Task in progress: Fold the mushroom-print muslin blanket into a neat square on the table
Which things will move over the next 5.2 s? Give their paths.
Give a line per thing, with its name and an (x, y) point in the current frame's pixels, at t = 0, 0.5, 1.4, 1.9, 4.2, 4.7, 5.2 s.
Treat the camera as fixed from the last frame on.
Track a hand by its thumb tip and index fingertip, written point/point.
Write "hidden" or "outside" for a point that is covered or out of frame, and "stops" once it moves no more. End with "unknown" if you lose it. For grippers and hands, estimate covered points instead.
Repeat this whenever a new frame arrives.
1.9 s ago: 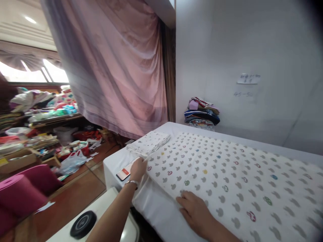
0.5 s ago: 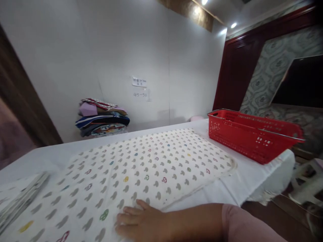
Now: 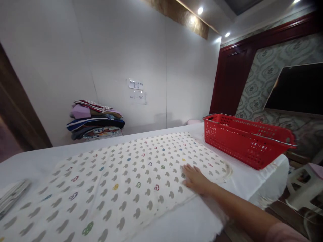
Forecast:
white mushroom-print muslin blanket: (132, 176) (151, 178) (128, 179) (120, 182) (84, 213) (83, 215) (81, 214)
right hand: (183, 184)/(181, 169) (169, 195)/(164, 183) (146, 177)/(145, 169) (66, 204)/(67, 203) (37, 187)/(46, 189) (37, 198)/(34, 201) (38, 194)/(39, 199)

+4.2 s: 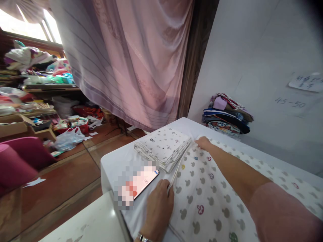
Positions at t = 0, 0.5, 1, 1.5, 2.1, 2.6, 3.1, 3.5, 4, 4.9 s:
white mushroom-print muslin blanket: (225, 198) (223, 198) (223, 197) (222, 196) (224, 194) (227, 197) (278, 230) outside outside outside
left hand: (170, 187)/(171, 192) (170, 187)/(173, 179) (170, 189)/(175, 181) (170, 189)/(175, 181) (166, 186)/(167, 175) (165, 186)/(168, 186) (182, 194)/(183, 197) outside unknown
right hand: (195, 142)/(196, 146) (193, 148)/(190, 148) (194, 146)/(193, 149) (192, 147)/(191, 149) (196, 142)/(194, 143) (198, 142)/(195, 143) (227, 157)/(224, 158) outside unknown

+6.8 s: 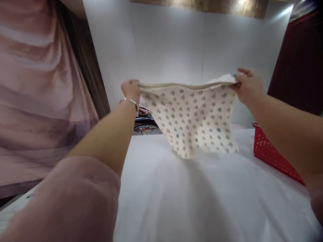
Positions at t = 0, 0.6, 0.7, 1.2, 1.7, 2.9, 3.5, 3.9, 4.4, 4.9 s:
white mushroom-print muslin blanket: (192, 118) (164, 168) (163, 168) (161, 181) (161, 182) (164, 171) (163, 171) (165, 179) (162, 182) (156, 184)
right hand: (237, 80)/(236, 73) (207, 178)/(206, 178) (209, 182)/(207, 182) (211, 206)/(211, 209) (201, 184)/(197, 180) (181, 151)/(186, 146) (182, 147)/(185, 145) (194, 177)/(195, 168) (208, 196)/(207, 183) (200, 205)/(204, 185)

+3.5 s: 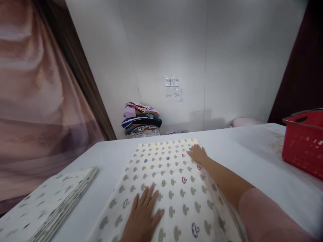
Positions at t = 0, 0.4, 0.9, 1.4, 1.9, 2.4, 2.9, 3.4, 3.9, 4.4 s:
white mushroom-print muslin blanket: (167, 185) (169, 198) (165, 207) (156, 216) (152, 221) (159, 211) (168, 214) (164, 214) (160, 217) (159, 218)
left hand: (159, 211)/(159, 191) (162, 213)/(160, 194) (105, 234)/(98, 223) (89, 227)/(85, 219) outside outside outside outside outside outside
right hand: (188, 151)/(191, 148) (208, 194)/(207, 180) (234, 232)/(227, 206) outside/(225, 214) outside/(220, 211) outside/(223, 205) unknown

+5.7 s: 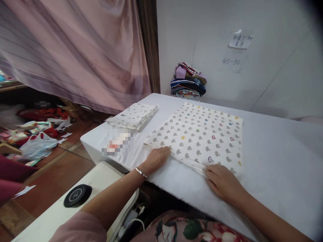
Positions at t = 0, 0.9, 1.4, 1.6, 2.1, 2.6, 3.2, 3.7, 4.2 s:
left hand: (168, 154)/(169, 155) (171, 156)/(171, 157) (169, 149)/(170, 151) (170, 151)/(170, 153) (170, 153)/(171, 154) (170, 153)/(170, 155) (164, 151)/(166, 151) (153, 146)/(158, 143) (150, 144)/(152, 144)
right hand: (209, 178)/(205, 177) (216, 167)/(211, 171) (220, 169)/(211, 170) (218, 172)/(210, 172) (216, 175)/(207, 173) (198, 167)/(194, 170) (196, 168)/(189, 164) (194, 164)/(189, 163) (200, 167)/(191, 163)

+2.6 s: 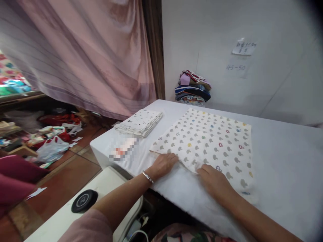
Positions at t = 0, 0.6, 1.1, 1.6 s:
left hand: (175, 160)/(175, 162) (169, 158)/(171, 157) (157, 153)/(163, 149) (155, 150)/(157, 150)
right hand: (204, 176)/(200, 179) (202, 177)/(195, 172) stops

